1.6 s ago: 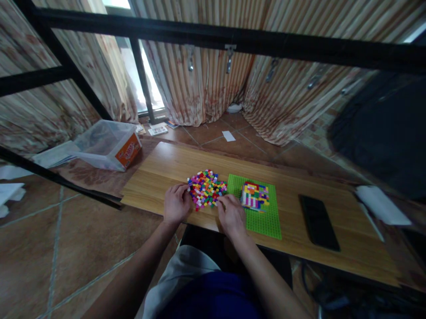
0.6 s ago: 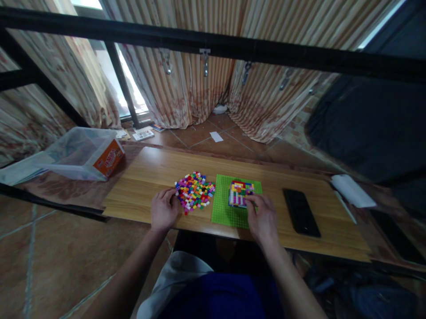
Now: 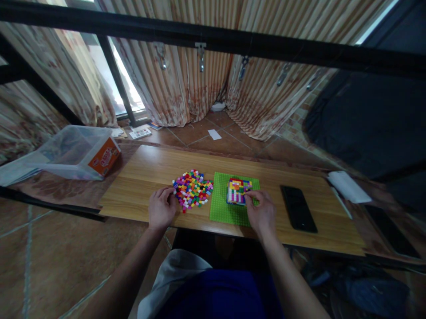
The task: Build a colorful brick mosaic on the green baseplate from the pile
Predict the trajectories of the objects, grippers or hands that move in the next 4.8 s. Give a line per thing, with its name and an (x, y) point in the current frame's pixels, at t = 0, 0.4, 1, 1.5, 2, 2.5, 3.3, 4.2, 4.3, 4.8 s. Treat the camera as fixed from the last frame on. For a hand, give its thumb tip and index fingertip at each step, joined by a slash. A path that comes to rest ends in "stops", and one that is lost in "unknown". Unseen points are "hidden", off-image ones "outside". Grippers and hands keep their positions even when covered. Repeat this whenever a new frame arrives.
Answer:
small purple brick: (244, 195) (244, 195) (245, 194) (250, 188) (246, 187) (245, 187) hidden hidden hidden hidden
small blue brick: hidden hidden hidden hidden hidden hidden hidden (220, 191) (228, 191) (239, 191)
left hand: (174, 195)/(176, 190) (174, 195)/(176, 190) (173, 195)/(177, 191) (173, 195)/(177, 191) (173, 196)/(176, 191) (173, 196)/(176, 191) (172, 186)/(179, 182) (222, 194)/(221, 191) (229, 195)/(228, 192) (235, 193)/(242, 191)
right hand: (248, 195)/(245, 196) (247, 195)/(246, 195) (247, 196)/(246, 196) (251, 190)/(252, 188) (249, 189)/(249, 189) (245, 189)/(249, 186) (270, 203)/(266, 202) (267, 203)/(261, 202) stops

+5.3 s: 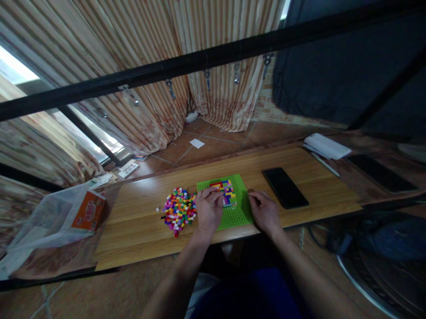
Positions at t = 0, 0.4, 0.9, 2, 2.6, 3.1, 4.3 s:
small dark green brick: hidden hidden hidden (160, 215) (155, 215) (156, 212) (167, 207)
left hand: (221, 196)/(224, 194) (221, 197)/(223, 195) (222, 197)/(226, 198) (162, 219)/(164, 214) (157, 217)/(155, 215) (157, 215)/(154, 214) (169, 209)/(173, 206)

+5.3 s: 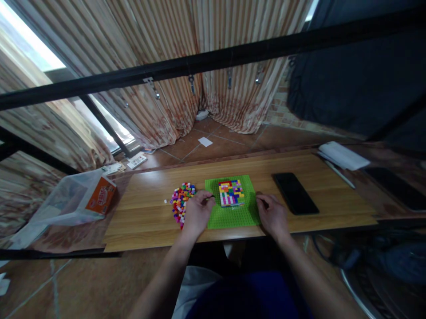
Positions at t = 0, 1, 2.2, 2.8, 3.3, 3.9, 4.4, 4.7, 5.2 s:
left hand: (213, 199)/(213, 198) (230, 198)/(234, 189) (229, 193)/(225, 186) (166, 204)/(171, 198) (169, 203)/(173, 203) (216, 198)/(220, 197) (225, 195)/(230, 197) stops

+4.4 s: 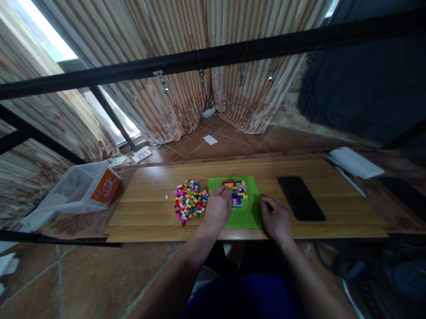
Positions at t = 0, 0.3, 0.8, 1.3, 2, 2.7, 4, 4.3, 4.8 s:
left hand: (229, 194)/(233, 197) (228, 195)/(232, 197) (227, 197)/(230, 198) (226, 195)/(230, 190) (229, 190)/(222, 182) (196, 191)/(196, 185) (181, 197)/(186, 189) (185, 195)/(190, 194) (180, 190)/(179, 191)

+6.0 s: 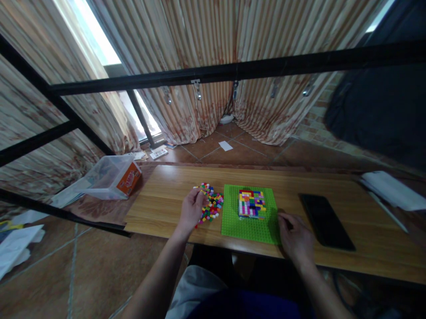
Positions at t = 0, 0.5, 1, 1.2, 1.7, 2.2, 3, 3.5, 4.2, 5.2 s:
small orange brick: hidden hidden hidden (199, 194) (200, 193) (235, 201) (247, 198) (241, 198) hidden hidden
small yellow brick: hidden hidden hidden (222, 176) (222, 176) (222, 176) (222, 176) (222, 176) (222, 176) (210, 190)
left hand: (205, 193)/(207, 194) (198, 193)/(202, 197) (202, 195)/(206, 192) (201, 196)/(204, 195) (204, 196)/(207, 191) (232, 206)/(240, 202) (247, 202)/(249, 202) (243, 201)/(242, 201) (235, 193)/(235, 195) (213, 181)/(217, 181)

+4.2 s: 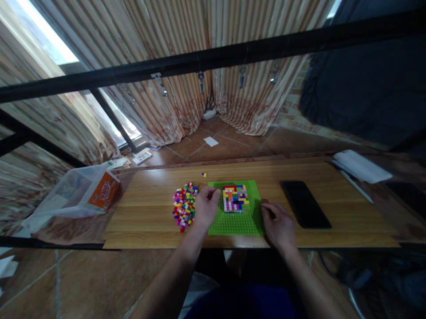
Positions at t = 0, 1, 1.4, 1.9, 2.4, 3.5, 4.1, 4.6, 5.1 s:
small yellow brick: (205, 175) (192, 192) (186, 201) (189, 202) (192, 198) (223, 198) (225, 195) (225, 195) hidden
left hand: (218, 192)/(218, 193) (195, 182)/(199, 181) (190, 200)/(189, 199) (194, 201)/(193, 201) (192, 202)/(197, 197) (224, 197)/(226, 199) (228, 193)/(226, 200) (227, 195)/(226, 201) (193, 199)/(197, 196)

